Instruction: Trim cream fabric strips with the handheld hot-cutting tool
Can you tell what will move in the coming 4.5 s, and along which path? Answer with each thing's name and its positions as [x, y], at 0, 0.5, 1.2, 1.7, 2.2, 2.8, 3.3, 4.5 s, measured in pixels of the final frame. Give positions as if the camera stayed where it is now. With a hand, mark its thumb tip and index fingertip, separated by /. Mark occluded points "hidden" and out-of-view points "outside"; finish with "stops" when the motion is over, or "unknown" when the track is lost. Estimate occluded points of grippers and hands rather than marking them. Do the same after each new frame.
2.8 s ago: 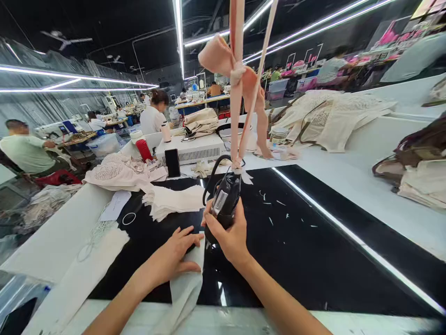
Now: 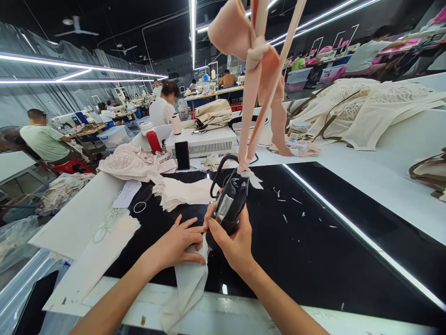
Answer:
black handheld hot-cutting tool: [229, 205] [229, 209] [250, 210] [256, 219] [264, 220] [226, 190] [223, 191] [236, 201]
cream fabric panel with seam: [192, 274] [191, 274] [192, 264] [194, 266] stops
left hand: [204, 265]/[197, 254] [202, 265]/[201, 252] [189, 268]/[203, 269] [202, 240]/[210, 241] [201, 245]/[205, 245] [200, 247]/[208, 244] [198, 247]/[207, 244] [204, 257]/[209, 256]
right hand: [207, 215]/[216, 206] [206, 220]/[214, 210] [223, 216]/[236, 195] [230, 227]/[240, 202] [237, 224]/[245, 201] [205, 195]/[218, 179] [202, 199]/[213, 191] [211, 208]/[225, 194]

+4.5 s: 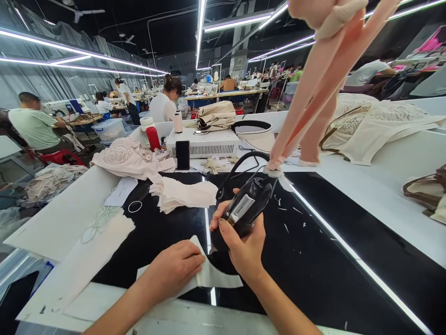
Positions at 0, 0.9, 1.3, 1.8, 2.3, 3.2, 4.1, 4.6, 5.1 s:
black handheld hot-cutting tool: [244, 209] [241, 218] [268, 227] [295, 251] [274, 241] [235, 225] [304, 186] stops
cream fabric panel with seam: [192, 274] [190, 275] [190, 271] [177, 264] [177, 264] [177, 264] [188, 258] [200, 200] [194, 193]
left hand: [202, 264]/[206, 263] [196, 267]/[205, 267] [198, 268]/[206, 266] [213, 280]/[217, 280] [208, 281]/[217, 282] [209, 281]/[218, 279] [210, 251]/[208, 255] [183, 178]/[186, 172] [180, 182]/[177, 180]
right hand: [216, 215]/[232, 200] [213, 221]/[229, 207] [227, 226]/[246, 206] [241, 245]/[263, 219] [233, 237]/[255, 213] [223, 226]/[241, 203] unknown

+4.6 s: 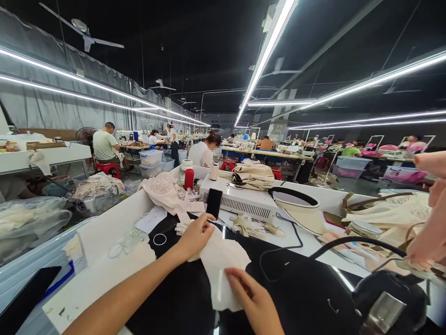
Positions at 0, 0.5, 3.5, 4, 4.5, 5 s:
cream fabric panel with seam: [223, 261] [215, 248] stops
left hand: [211, 228]/[215, 223] [204, 229]/[201, 226] [189, 315]/outside [204, 314]/[181, 334] outside [167, 328]/outside
right hand: [230, 276]/[224, 274] [232, 243]/[227, 241] unknown

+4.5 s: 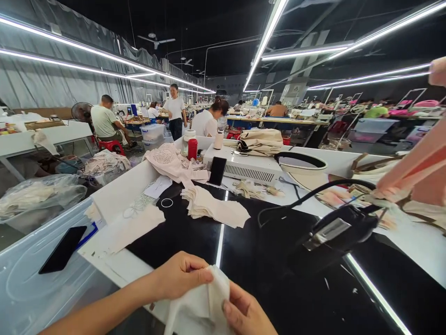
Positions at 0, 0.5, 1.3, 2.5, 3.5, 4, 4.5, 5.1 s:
cream fabric panel with seam: [203, 302] [203, 285] [198, 262] [200, 265] [199, 263] [201, 266] [201, 268] [200, 262]
left hand: [218, 274]/[204, 289] [180, 263]/[176, 273] [200, 248]/[204, 250] [207, 245]/[205, 251] [199, 257]/[208, 253] [203, 249]/[208, 251] [208, 249]/[205, 255] [215, 276]/[217, 282]
right hand: [224, 293]/[206, 279] [228, 263]/[224, 266] [218, 271]/[212, 272] [225, 288]/[213, 300] [221, 305]/[210, 290] [225, 308]/[214, 293] [223, 305]/[213, 293] [315, 314]/[311, 303]

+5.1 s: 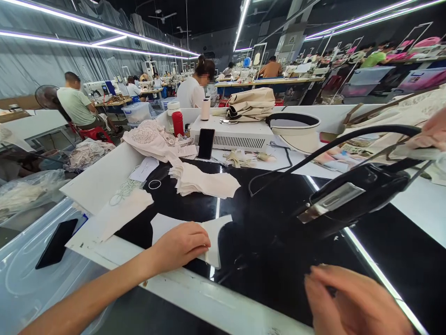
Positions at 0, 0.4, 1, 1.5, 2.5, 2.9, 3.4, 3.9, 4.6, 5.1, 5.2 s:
black handheld hot-cutting tool: [341, 203] [333, 196] [299, 241] [285, 235] [284, 236] [285, 236] [283, 232] [283, 231] [282, 232] [277, 232] [275, 232]
left hand: [208, 246]/[210, 251] [217, 266]/[215, 273] [215, 261]/[216, 268] [215, 261]/[218, 267] [212, 254]/[219, 261] [213, 268]/[217, 263] stops
right hand: [302, 269]/[299, 260] [286, 210]/[304, 190] [253, 243]/[272, 209] [240, 238]/[260, 210] [237, 238]/[259, 212] [240, 238]/[261, 213] [239, 234]/[260, 209] [237, 232]/[259, 208] [238, 233]/[259, 209] [234, 232]/[256, 208] [235, 232]/[255, 208]

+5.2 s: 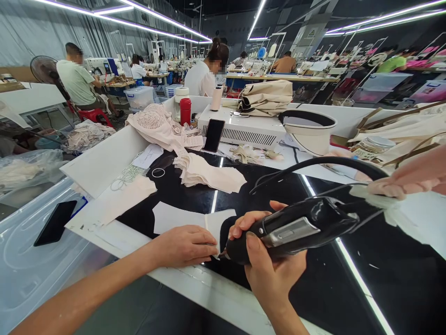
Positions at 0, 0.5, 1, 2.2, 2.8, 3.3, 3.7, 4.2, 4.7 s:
black handheld hot-cutting tool: [291, 231] [330, 248] [324, 204] [305, 204] [307, 204] [313, 211] [318, 211] [316, 205] [301, 201]
cream fabric panel with seam: [194, 221] [194, 235] [189, 241] [186, 239] [186, 239] [186, 240] [187, 239] [192, 239] [193, 240]
left hand: [212, 258]/[218, 255] [209, 281]/[216, 269] [232, 244]/[239, 240] [223, 240]/[233, 238] [226, 241]/[235, 238] [226, 240]/[235, 236] [222, 241]/[229, 240] stops
right hand: [247, 227]/[271, 205] [266, 235]/[297, 212] [280, 200]/[298, 200] [268, 203]/[284, 197] [269, 203]/[283, 198] [270, 208]/[293, 200] [272, 209]/[296, 202] [273, 202]/[299, 188] [265, 200]/[288, 185]

